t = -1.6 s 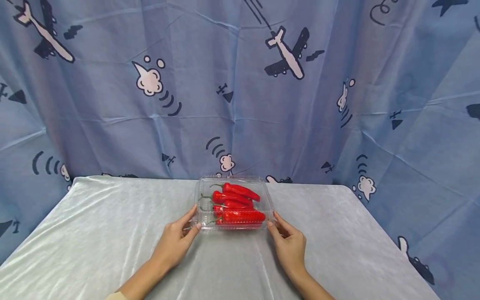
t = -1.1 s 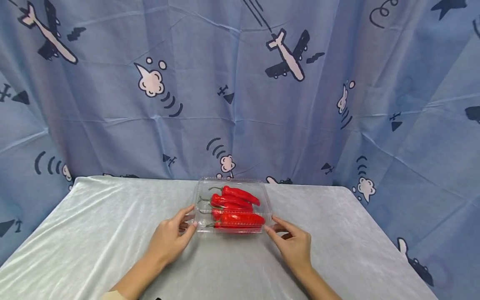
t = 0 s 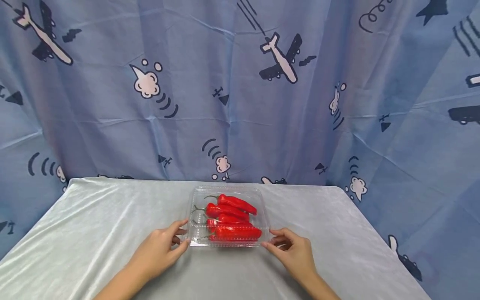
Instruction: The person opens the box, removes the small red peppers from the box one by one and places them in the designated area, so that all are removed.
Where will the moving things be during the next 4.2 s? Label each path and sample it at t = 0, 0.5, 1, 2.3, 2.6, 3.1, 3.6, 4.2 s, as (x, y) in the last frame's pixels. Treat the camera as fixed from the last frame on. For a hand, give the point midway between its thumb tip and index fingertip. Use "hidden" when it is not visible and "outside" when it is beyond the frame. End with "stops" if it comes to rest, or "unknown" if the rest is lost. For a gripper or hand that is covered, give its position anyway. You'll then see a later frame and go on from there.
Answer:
left hand: (199, 230) (198, 229) (199, 211) (201, 171) (201, 174) (203, 177) (204, 185) (204, 192)
right hand: (272, 238) (277, 238) (283, 216) (281, 175) (278, 178) (274, 183) (269, 188) (267, 195)

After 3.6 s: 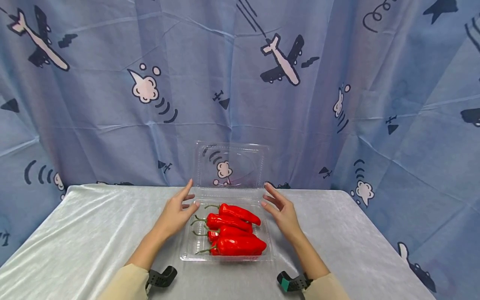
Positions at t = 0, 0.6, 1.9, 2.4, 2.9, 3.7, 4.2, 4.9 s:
left hand: (204, 191) (205, 198) (201, 196) (199, 191) (213, 196) (229, 200) (233, 205) (233, 208)
right hand: (272, 193) (269, 201) (266, 206) stops

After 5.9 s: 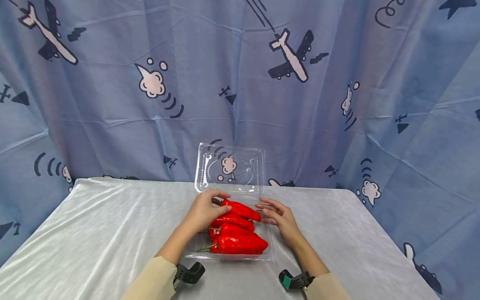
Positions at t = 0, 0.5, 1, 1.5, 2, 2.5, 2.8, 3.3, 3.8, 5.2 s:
small red pepper: (241, 210) (240, 209) (235, 205) (227, 199) (218, 196) (205, 192) (200, 190) (191, 184) (185, 179) (181, 179)
left hand: (239, 202) (238, 201) (235, 195) (230, 191) (223, 186) (213, 180) (208, 177) (199, 171) (192, 167) (188, 167)

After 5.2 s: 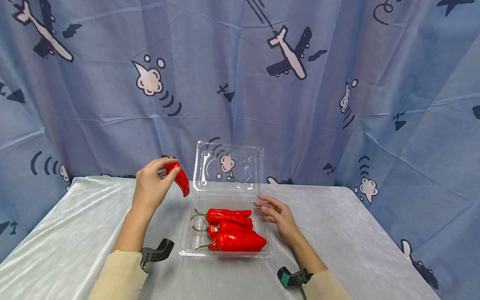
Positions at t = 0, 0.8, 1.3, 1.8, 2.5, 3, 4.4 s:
small red pepper: (179, 178) (173, 186) (174, 187) (172, 185) (174, 184) (176, 185) (178, 189)
left hand: (186, 165) (183, 173) (185, 176) (183, 176) (186, 178) (188, 179) (188, 189)

